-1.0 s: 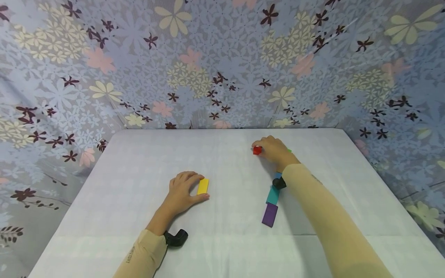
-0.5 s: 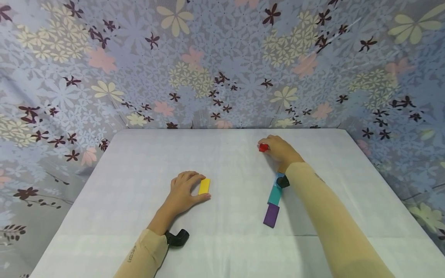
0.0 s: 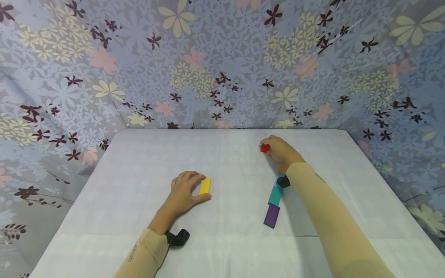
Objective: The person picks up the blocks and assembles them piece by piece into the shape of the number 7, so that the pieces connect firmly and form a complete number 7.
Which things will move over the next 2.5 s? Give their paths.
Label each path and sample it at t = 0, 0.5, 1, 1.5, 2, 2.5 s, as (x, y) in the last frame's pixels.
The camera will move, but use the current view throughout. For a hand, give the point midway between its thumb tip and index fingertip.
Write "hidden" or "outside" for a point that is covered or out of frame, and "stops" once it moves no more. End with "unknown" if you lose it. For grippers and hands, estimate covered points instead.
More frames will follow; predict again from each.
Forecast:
yellow block: (205, 186) (205, 186) (207, 184) (216, 178) (241, 155) hidden
left hand: (214, 186) (214, 186) (217, 183) (225, 179) (248, 158) unknown
right hand: (268, 148) (277, 152) (283, 163) stops

